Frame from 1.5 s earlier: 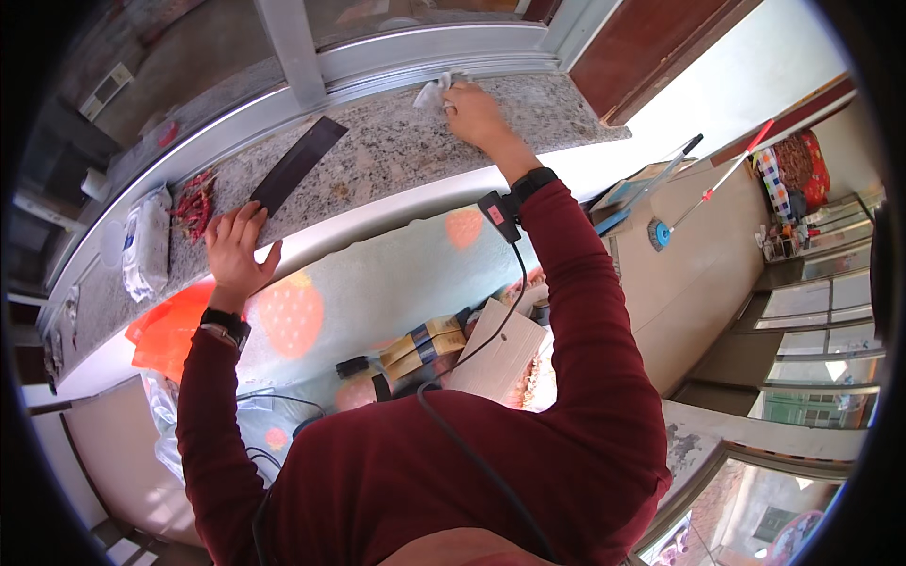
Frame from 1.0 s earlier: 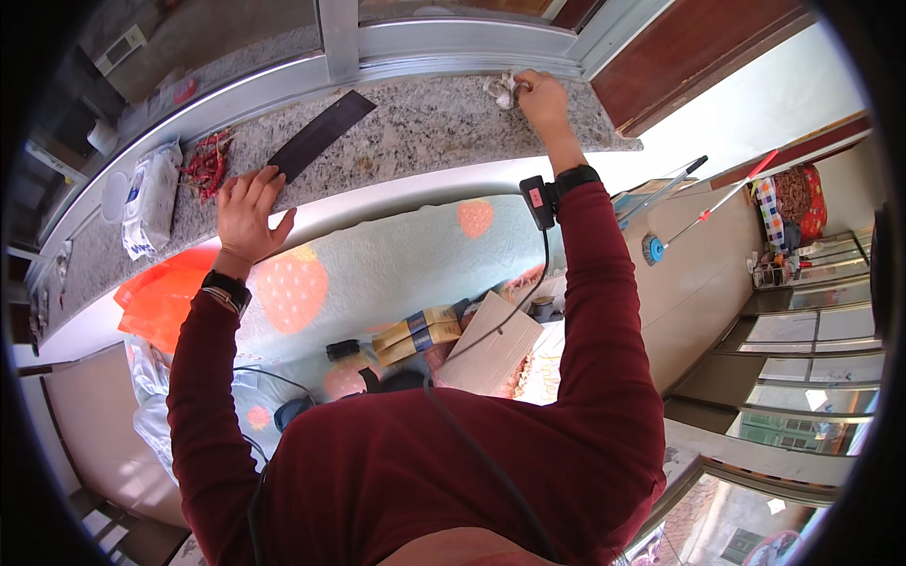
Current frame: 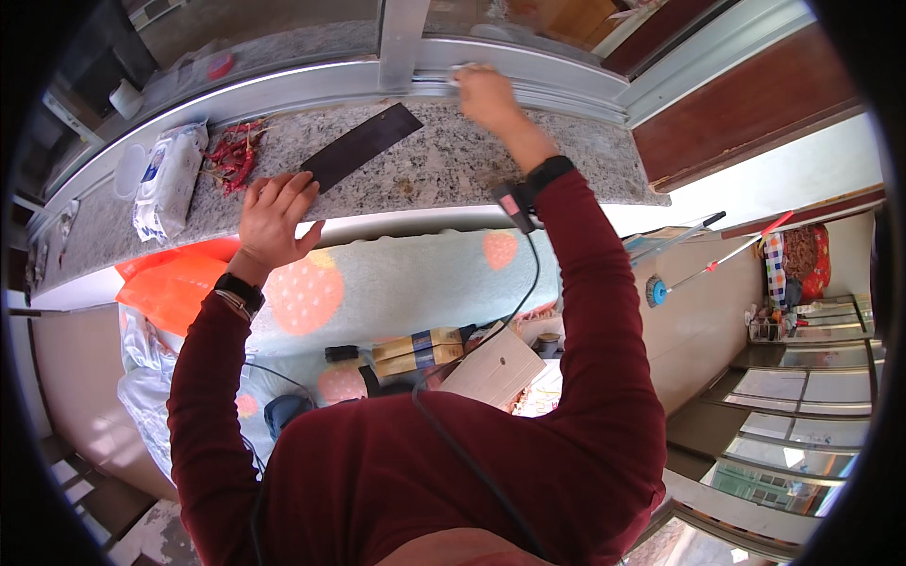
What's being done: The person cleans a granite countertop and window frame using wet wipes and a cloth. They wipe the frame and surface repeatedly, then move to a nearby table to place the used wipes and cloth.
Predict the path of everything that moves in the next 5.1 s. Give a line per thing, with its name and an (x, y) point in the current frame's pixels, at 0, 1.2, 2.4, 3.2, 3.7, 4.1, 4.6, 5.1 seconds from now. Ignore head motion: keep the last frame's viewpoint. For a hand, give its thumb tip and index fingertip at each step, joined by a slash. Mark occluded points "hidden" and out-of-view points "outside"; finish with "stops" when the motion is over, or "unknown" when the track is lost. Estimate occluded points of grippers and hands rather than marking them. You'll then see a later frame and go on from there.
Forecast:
soiled crumpled wet wipe: (456, 75) (574, 97) (484, 84) (417, 118) (134, 118) (78, 205) stops
left hand: (316, 219)/(315, 185) (310, 220)/(309, 185) (334, 226)/(332, 185) (330, 230)/(333, 182) (125, 219)/(115, 217) (130, 209)/(121, 207) (137, 208)/(125, 204) (167, 204)/(150, 186)
right hand: (464, 86)/(453, 80) (588, 110)/(576, 97) (497, 87)/(490, 81) (425, 125)/(421, 105) (100, 173)/(100, 144) (119, 169)/(117, 158) (174, 157)/(172, 149) (180, 168)/(178, 165)

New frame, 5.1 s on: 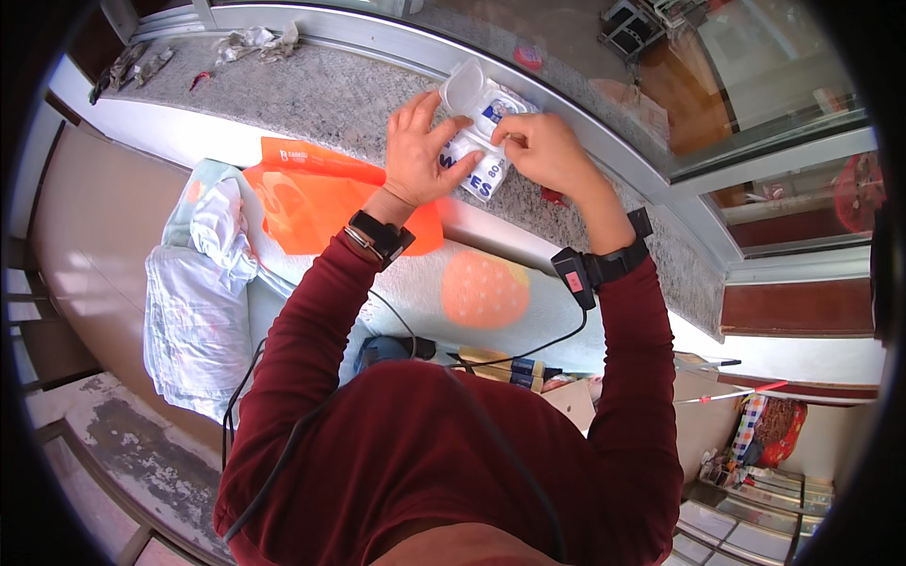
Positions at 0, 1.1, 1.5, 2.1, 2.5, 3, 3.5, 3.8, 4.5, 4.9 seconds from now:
fresh white wet wipe: hidden (485, 119) (498, 107) (645, 94) (671, 230) (656, 228) (694, 269) (676, 228) (706, 257) (685, 234)
left hand: (476, 153)/(468, 120) (477, 155)/(468, 121) (478, 155)/(468, 121) (468, 153)/(461, 121) (455, 144)/(454, 115) (464, 139)/(449, 104) (579, 224)/(591, 206) (572, 225)/(580, 206) (568, 223)/(573, 204) (566, 223)/(569, 204)
right hand: (509, 135)/(499, 126) (500, 120)/(499, 119) (519, 101)/(517, 94) (765, 136)/(757, 123) (712, 268)/(710, 263) (642, 243)/(649, 229) (702, 276)/(702, 268) (685, 231)/(685, 226) (695, 262)/(697, 248) (687, 249)/(686, 238)

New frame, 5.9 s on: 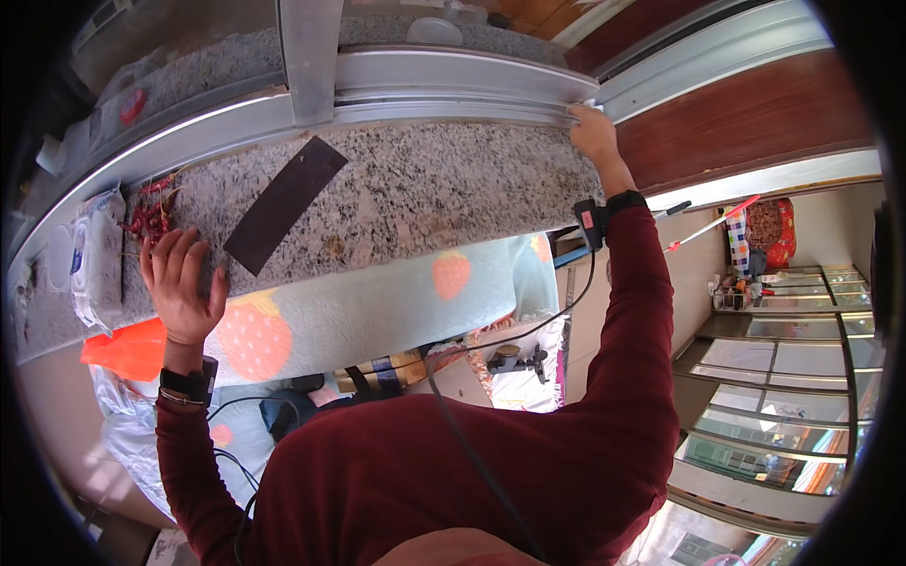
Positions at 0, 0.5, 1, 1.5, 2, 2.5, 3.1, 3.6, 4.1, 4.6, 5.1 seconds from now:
fresh white wet wipe: (589, 108) (579, 112) (501, 88) (484, 127) (496, 151) (567, 99) (549, 99) (493, 92) (567, 104) (569, 102) (451, 85)
right hand: (573, 121)/(567, 110) (581, 124)/(567, 109) (483, 112)/(475, 101) (507, 120)/(506, 105) (511, 154)/(507, 141) (569, 100)/(572, 94) (540, 115)/(536, 94) (523, 123)/(502, 97) (568, 120)/(561, 99) (572, 123)/(572, 103) (474, 115)/(463, 95)

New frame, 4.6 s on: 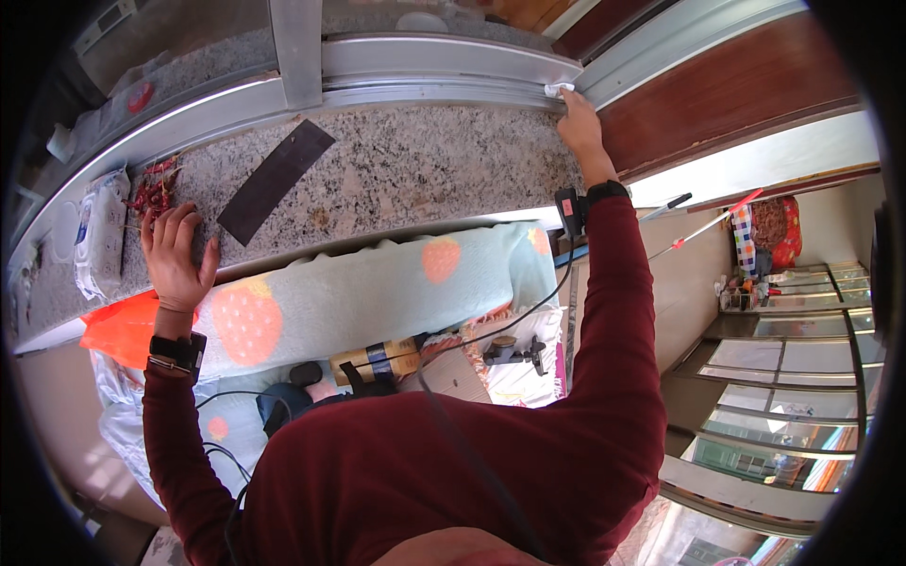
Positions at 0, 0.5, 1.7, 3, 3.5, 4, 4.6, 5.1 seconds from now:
fresh white wet wipe: (558, 91) (438, 74) (409, 72) (366, 99) (339, 110) (511, 100) (504, 104) (555, 126)
right hand: (562, 110)/(560, 92) (461, 101)/(449, 83) (419, 102)/(405, 78) (380, 116)/(357, 100) (352, 119)/(337, 112) (496, 113)/(497, 106) (513, 127)/(506, 107) (536, 146)/(545, 130)

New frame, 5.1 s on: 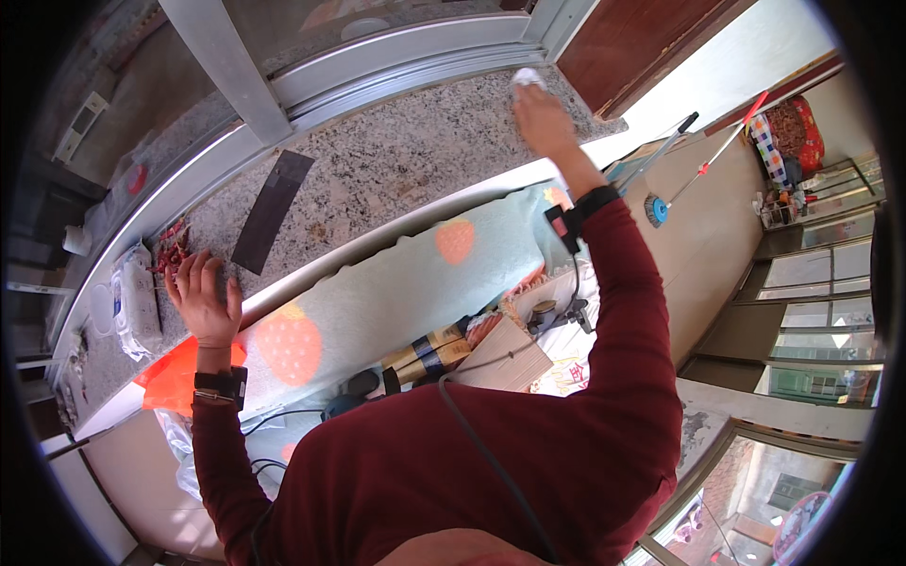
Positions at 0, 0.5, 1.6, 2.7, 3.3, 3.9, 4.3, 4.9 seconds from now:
fresh white wet wipe: (527, 81) (579, 104) (609, 118) (516, 14) (518, 12) (291, 70) (374, 40) (416, 31)
right hand: (514, 106)/(519, 87) (575, 125)/(573, 110) (607, 127)/(605, 116) (529, 20)/(524, 18) (514, 14)/(514, 16) (292, 70)/(289, 67) (386, 38)/(379, 33) (426, 30)/(421, 20)

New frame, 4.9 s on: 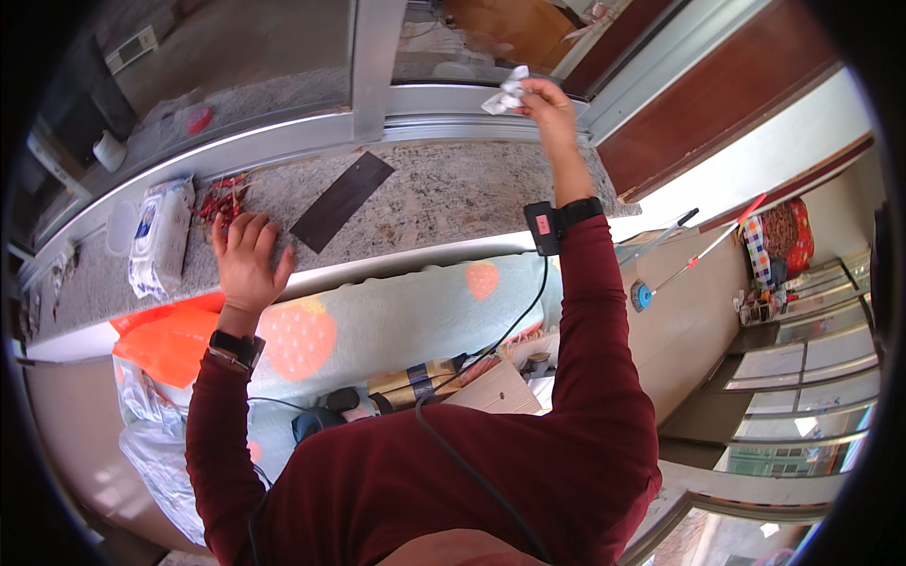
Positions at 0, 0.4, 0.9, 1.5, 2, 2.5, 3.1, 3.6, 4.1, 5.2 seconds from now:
fresh white wet wipe: (507, 92) (552, 96) (390, 33) hidden outside (371, 88) (351, 126) (280, 156) (329, 111) (427, 196)
right hand: (515, 93)/(513, 84) (558, 101)/(557, 95) (419, 41)/(409, 29) unknown

